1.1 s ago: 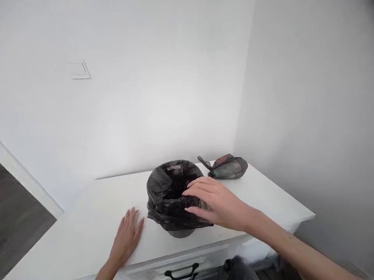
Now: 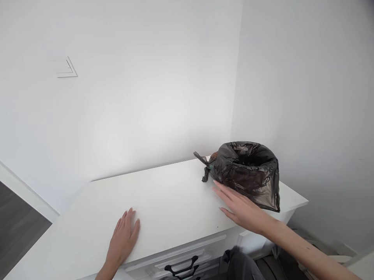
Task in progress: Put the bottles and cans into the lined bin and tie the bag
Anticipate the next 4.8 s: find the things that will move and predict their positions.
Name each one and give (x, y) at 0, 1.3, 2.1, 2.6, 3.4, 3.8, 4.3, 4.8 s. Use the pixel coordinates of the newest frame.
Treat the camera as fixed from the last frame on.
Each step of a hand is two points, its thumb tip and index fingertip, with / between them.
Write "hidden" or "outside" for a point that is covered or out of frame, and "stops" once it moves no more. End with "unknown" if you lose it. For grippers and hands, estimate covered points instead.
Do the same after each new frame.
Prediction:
loose translucent black plastic bag: (211, 164) (211, 164) (211, 164) (211, 164) (211, 164) (211, 164) (212, 165) (205, 171)
right hand: (223, 207)/(212, 189) (194, 207)/(190, 198) (195, 206)/(190, 198) (196, 206)/(190, 198) (196, 206)/(190, 198) (202, 199)/(204, 182) (200, 189)/(205, 174) (186, 215)/(182, 197)

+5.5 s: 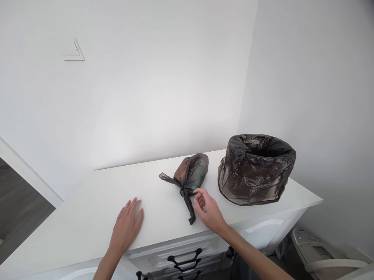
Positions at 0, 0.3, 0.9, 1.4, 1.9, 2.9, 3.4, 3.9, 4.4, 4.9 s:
loose translucent black plastic bag: (191, 175) (190, 173) (193, 171) (189, 175) (188, 178) (189, 176) (189, 181) (186, 187) (183, 192) (185, 194)
left hand: (141, 211)/(140, 202) (150, 210)/(152, 203) (190, 191)/(187, 186) (189, 194)/(187, 194) (183, 191)/(183, 192) (179, 190)/(176, 189) (162, 190)/(168, 188) (140, 201)/(145, 199) (180, 220)/(181, 209) (176, 205)/(175, 193)
right hand: (195, 201)/(193, 194) (195, 201)/(191, 193) (195, 202)/(193, 183) (198, 200)/(196, 194) (196, 197)/(193, 191) (194, 192)/(193, 186) (215, 180)/(217, 182) (212, 187)/(214, 192) (209, 193)/(211, 197) (209, 192)/(211, 198)

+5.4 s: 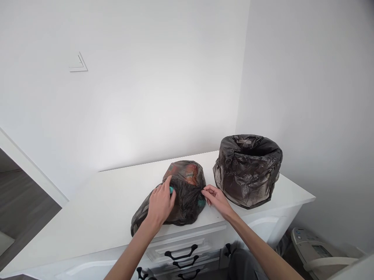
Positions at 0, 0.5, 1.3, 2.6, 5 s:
loose translucent black plastic bag: (181, 194) (176, 225) (169, 226) (178, 216) (174, 219)
clear plastic bottle with teal cap: (178, 197) (160, 200) (109, 176) (110, 184) (110, 184)
left hand: (172, 190)/(171, 178) (151, 183)/(150, 175) (104, 162)/(91, 159) (182, 222)/(189, 217) (139, 213)/(143, 209)
right hand: (202, 190)/(204, 195) (204, 188)/(205, 192) (203, 188)/(205, 193) (203, 189)/(207, 187) (203, 190)/(210, 195)

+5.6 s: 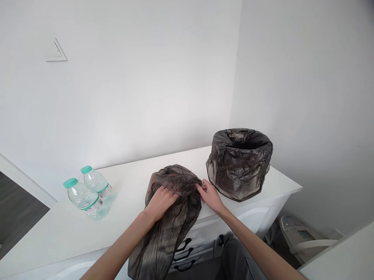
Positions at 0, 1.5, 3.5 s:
loose translucent black plastic bag: (171, 212) (166, 218) (164, 226)
left hand: (171, 197)/(181, 192) (89, 245)/(86, 242) (90, 196)/(86, 175)

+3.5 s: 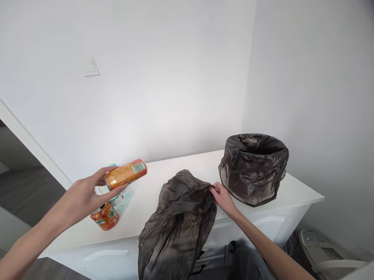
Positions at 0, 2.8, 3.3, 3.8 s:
loose translucent black plastic bag: (179, 222) (183, 214) (182, 209) (181, 209)
clear plastic bottle with teal cap: (119, 192) hidden hidden (110, 177)
orange soda can: (126, 174) (130, 189) stops

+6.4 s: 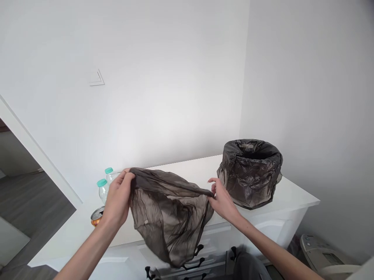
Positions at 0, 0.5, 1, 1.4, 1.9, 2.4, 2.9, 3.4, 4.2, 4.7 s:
loose translucent black plastic bag: (171, 214) (171, 203) (180, 218) (181, 227) (178, 226) (181, 221) (183, 217) (182, 216) (180, 208) (179, 209)
left hand: (136, 175)/(135, 179) (136, 205)/(136, 213) (160, 209)/(160, 202) (168, 228)/(168, 228) (156, 211)/(167, 202) (161, 207)/(163, 197) (162, 214)/(166, 203) (153, 240)/(167, 229) (193, 209)/(194, 194) (163, 210)/(166, 199)
right hand: (210, 196)/(208, 184) (228, 203)/(208, 196) (205, 209)/(200, 207) (181, 200)/(179, 200) (180, 202)/(182, 192) (200, 206)/(200, 195) (203, 211)/(199, 197) (219, 235)/(208, 210) (198, 205)/(192, 193) (209, 202)/(209, 195)

